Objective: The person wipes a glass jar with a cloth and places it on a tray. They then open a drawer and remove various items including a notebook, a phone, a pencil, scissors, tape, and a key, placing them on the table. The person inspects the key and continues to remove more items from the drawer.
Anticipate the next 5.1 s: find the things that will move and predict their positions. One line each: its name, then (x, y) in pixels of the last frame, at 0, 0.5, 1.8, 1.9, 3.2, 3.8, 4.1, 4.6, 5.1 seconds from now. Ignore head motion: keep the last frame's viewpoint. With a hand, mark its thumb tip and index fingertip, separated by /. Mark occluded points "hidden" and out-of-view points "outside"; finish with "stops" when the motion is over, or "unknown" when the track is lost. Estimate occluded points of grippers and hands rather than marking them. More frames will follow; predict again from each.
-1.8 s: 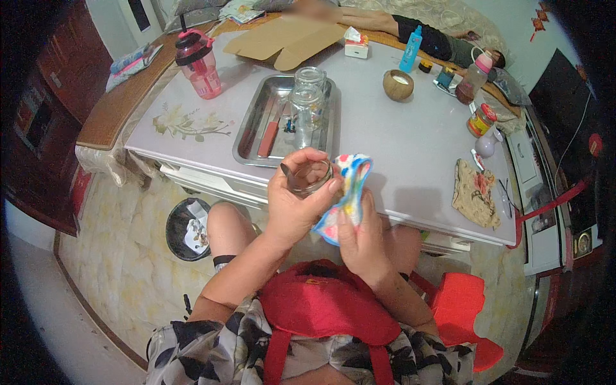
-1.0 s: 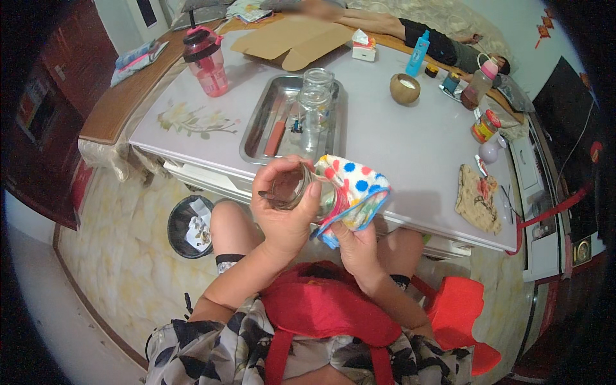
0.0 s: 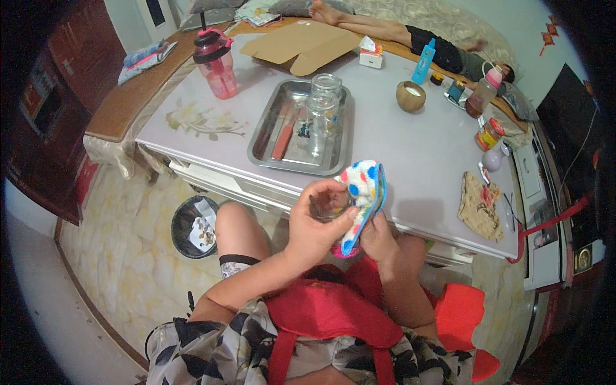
glass jar with pink label: (335, 214) (329, 225) (372, 237) (372, 238) (357, 186) (317, 127) (323, 125) (325, 131) (325, 131)
polka-dot cloth: (363, 200) (332, 267) (393, 211) (391, 211) (401, 187) (393, 192) (389, 193) (420, 179) (425, 163)
left hand: (355, 209)/(339, 184) (335, 210)/(348, 164) (345, 282)/(367, 260) (339, 289)/(365, 273) (368, 219)/(348, 169) (327, 139)/(306, 117) (333, 147)/(314, 116) (371, 204)/(378, 179) (374, 196)/(371, 170)
right hand: (353, 219)/(346, 192) (347, 260)/(329, 231) (371, 239)/(375, 204) (374, 240)/(374, 205) (369, 198)/(385, 180) (396, 191)/(407, 183) (395, 190)/(405, 183) (404, 201)/(417, 182) (406, 174)/(413, 156)

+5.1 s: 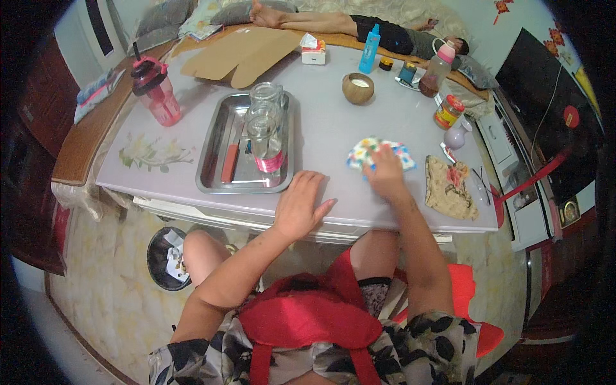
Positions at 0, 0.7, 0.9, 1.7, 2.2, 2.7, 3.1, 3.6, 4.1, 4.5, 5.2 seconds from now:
polka-dot cloth: (379, 155) (403, 124) (406, 108) (381, 120) (374, 180) (360, 157) (342, 191) (372, 188) (418, 199) (408, 214) (405, 209)
metal tray with glassware: (247, 141) (247, 141) (247, 141) (247, 141) (247, 141) (247, 142) (248, 143) (286, 172) (367, 158) (391, 144) (403, 116)
left hand: (329, 202)/(321, 176) (339, 208)/(333, 180) (339, 211)/(332, 183) (338, 205)/(331, 183) (317, 213)/(318, 201) (211, 166)/(202, 158) (210, 171)/(206, 161) (241, 193)/(237, 180) (330, 167)/(325, 154) (359, 151)/(353, 142) (383, 118)/(371, 116)
right hand: (362, 169)/(366, 149) (398, 127)/(402, 115) (398, 107)/(405, 101) (368, 130)/(373, 119) (372, 201)/(368, 181) (350, 178)/(351, 157) (346, 219)/(333, 198) (373, 215)/(367, 192) (404, 228)/(413, 207) (402, 234)/(412, 214) (402, 229)/(409, 209)

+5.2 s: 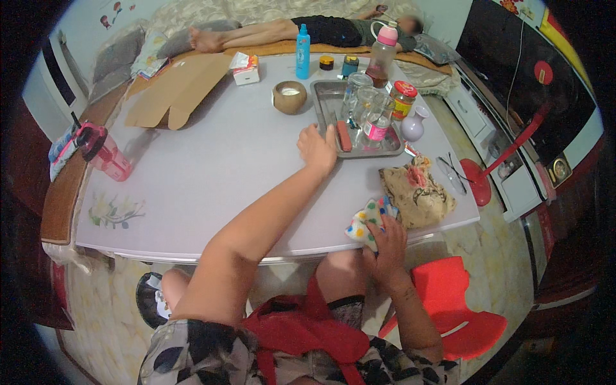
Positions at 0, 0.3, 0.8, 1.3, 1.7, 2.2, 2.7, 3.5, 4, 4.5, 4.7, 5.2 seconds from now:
polka-dot cloth: (370, 221) (353, 214) (315, 218) (332, 173) (363, 187) stops
white wooden drawer: (264, 264) (264, 264) (264, 264) (264, 264) (264, 264) (236, 264) (244, 265) (242, 301) (242, 314) (224, 323) stops
white booklet: hidden hidden hidden hidden hidden hidden hidden (273, 282) (273, 282) (281, 265) (281, 265) (271, 268)
left hand: (330, 127)/(317, 127) (331, 199)/(331, 189) (276, 208)/(281, 205) (324, 168)/(319, 148) (321, 261)/(326, 255) (250, 275)/(249, 262) (259, 283)/(260, 273) (257, 314)/(256, 309) (259, 332)/(259, 325) (261, 302)/(258, 297) (266, 302)/(261, 295) (264, 298)/(260, 287)
right hand: (366, 246)/(371, 223) (357, 222)/(351, 213) (351, 213)/(335, 202) (414, 192)/(419, 175) (398, 210)/(410, 194) (412, 197)/(422, 183) (427, 200)/(433, 186) (407, 188)/(419, 173) (394, 213)/(401, 197) (296, 273)/(288, 237) (304, 270)/(285, 244) (297, 278)/(279, 266)

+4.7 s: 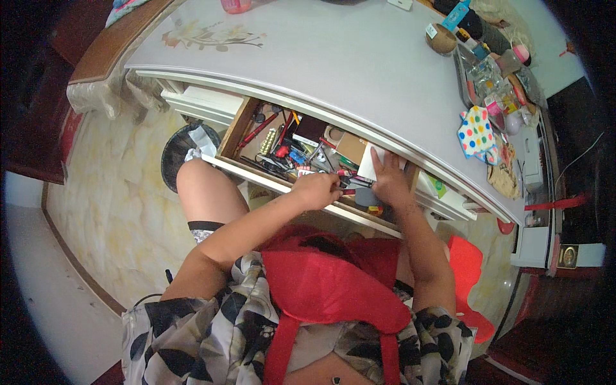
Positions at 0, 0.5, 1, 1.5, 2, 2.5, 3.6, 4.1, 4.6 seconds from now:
white booklet: (373, 164) (371, 160) (411, 107) (430, 87) stops
yellow and brown notebooks: (351, 148) (351, 148) (351, 148) (362, 152) (364, 153) (365, 156) (362, 206) (370, 157) (384, 137)
left hand: (339, 195)/(333, 186) (340, 190)/(336, 177) (339, 190)/(333, 182) (340, 193)/(332, 185) (341, 192)/(332, 186) (336, 169)/(328, 156) (322, 145)/(341, 169) (345, 148)/(348, 132) (358, 133)/(355, 117)
right hand: (378, 182)/(376, 149) (381, 184)/(372, 163) (438, 145)/(426, 124) (374, 176)/(370, 156) (374, 154)/(391, 141) (387, 157)/(390, 150) (393, 212)/(375, 197) (394, 173)/(389, 152) (413, 153)/(409, 140)

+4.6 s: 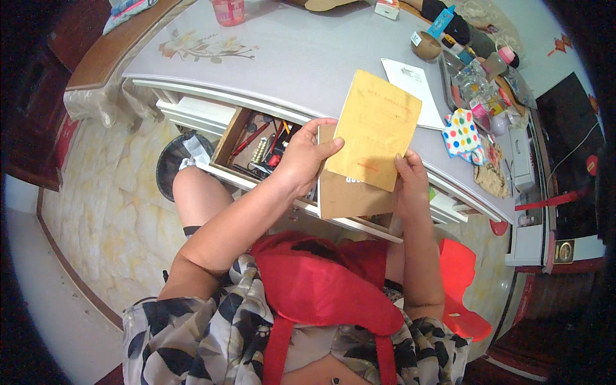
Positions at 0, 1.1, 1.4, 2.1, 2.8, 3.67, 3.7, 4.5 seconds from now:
yellow and brown notebooks: (369, 142) (419, 92) (417, 97) stops
white smartphone: (299, 138) (299, 138) (299, 138) (299, 138) (299, 138) (287, 143) (284, 146) (283, 43)
green pen-like tool: (342, 173) (342, 173) (342, 173) (342, 173) (338, 197) (327, 199) stops
left hand: (343, 139)/(340, 124) (316, 133)/(319, 131) (289, 159)/(286, 156) (282, 158)/(281, 158) (285, 155)/(282, 149) (269, 166)/(276, 129) (263, 169)/(274, 131) (279, 59)/(268, 42)
right hand: (397, 157)/(393, 145) (440, 104)/(444, 97) (400, 142)/(398, 131) (346, 168)/(349, 154) (344, 211)/(345, 194) (348, 198)/(329, 189) stops

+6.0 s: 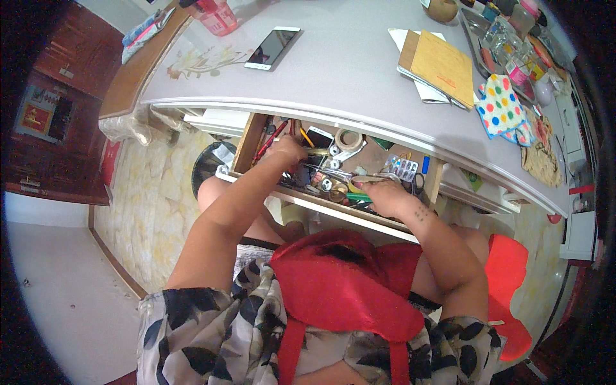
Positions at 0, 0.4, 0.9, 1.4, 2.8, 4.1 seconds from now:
white tablet with black screen: (317, 141) (321, 142) (320, 141) (304, 147) (295, 60) (285, 44)
short yellow pencil: (306, 136) (306, 136) (309, 135) (302, 130) (291, 41) (297, 23)
green pen-like tool: (358, 196) (358, 196) (358, 196) (358, 196) (358, 196) (370, 181)
left hand: (307, 159)/(295, 149) (323, 165)/(299, 139) (317, 151)/(309, 146) (301, 143)/(297, 137) (290, 55)/(289, 53) (328, 179)/(333, 171)
right hand: (372, 196)/(361, 184) (374, 193)/(359, 182) (376, 197)/(360, 187) (370, 192)/(362, 187) (374, 200)/(361, 185) (378, 193)/(378, 178)

